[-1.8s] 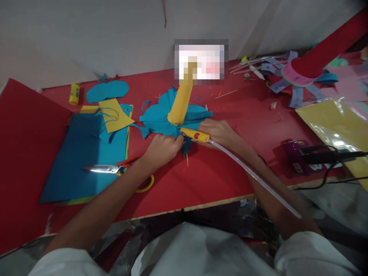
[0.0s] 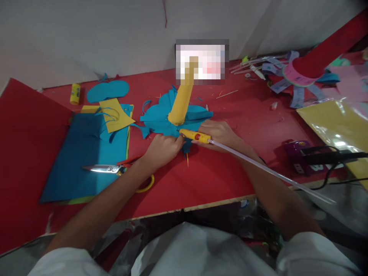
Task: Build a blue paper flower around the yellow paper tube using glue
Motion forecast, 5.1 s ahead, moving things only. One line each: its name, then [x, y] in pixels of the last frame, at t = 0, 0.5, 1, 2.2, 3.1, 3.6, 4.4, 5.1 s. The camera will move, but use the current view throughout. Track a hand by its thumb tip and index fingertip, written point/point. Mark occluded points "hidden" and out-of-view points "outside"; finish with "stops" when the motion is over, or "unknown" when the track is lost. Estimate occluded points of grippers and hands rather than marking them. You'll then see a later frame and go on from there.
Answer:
yellow hot glue gun: [198, 137] [199, 133] [204, 131] hidden [242, 102] stops
left hand: [184, 142]/[178, 141] [183, 143]/[179, 140] [185, 140]/[178, 145] [187, 142]/[176, 149] [188, 98]/[176, 70] [177, 92]/[171, 78] [127, 101]/[125, 96] [125, 101]/[119, 94]

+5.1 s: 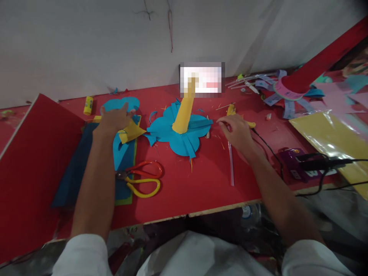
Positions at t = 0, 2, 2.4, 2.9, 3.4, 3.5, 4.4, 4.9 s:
blue paper petal cutout: [122, 104] [129, 107] [165, 126] [180, 136] [186, 137] [187, 141] [189, 160] [188, 169]
blue paper petal cutout: hidden hidden hidden hidden [126, 117] [124, 129] stops
left hand: [134, 112]/[129, 106] [128, 108]/[124, 115] [159, 127]/[153, 134] [172, 136]/[167, 136] [118, 115]/[113, 120] [113, 112]/[100, 112] [178, 150]/[179, 153] [170, 151]/[172, 157]
right hand: [221, 123]/[216, 125] [214, 128]/[209, 132] [191, 145]/[189, 138] [194, 145]/[198, 150] [201, 138]/[197, 138] [200, 141]/[195, 143] [194, 149]/[193, 154] [206, 160]/[200, 157]

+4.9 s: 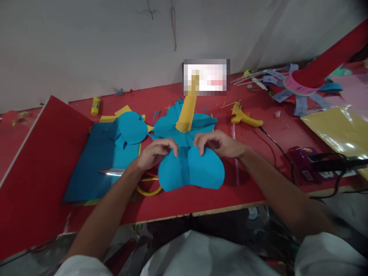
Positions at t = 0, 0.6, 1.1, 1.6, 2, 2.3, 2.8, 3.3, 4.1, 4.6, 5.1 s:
blue paper petal cutout: [190, 168] [195, 177] [195, 170] [192, 165] [185, 160] [188, 161] [190, 164] [192, 168] [190, 166] [188, 166] [185, 151]
left hand: [172, 150]/[175, 156] [181, 159]/[171, 170] [176, 164]/[172, 168] [175, 157]/[167, 162] [177, 148]/[166, 158] [177, 145]/[167, 158] [174, 157]/[175, 159] [186, 162]/[185, 161] [190, 155]/[187, 157] [187, 155]/[185, 158] [181, 154]/[181, 125]
right hand: [210, 159]/[203, 156] [217, 166]/[210, 165] [218, 168]/[211, 167] [216, 163]/[213, 163] [202, 161]/[206, 167] [204, 157]/[213, 162] [208, 157]/[207, 158] [191, 162]/[192, 161] [186, 155]/[188, 152] [184, 160]/[189, 155] [187, 156]/[190, 155]

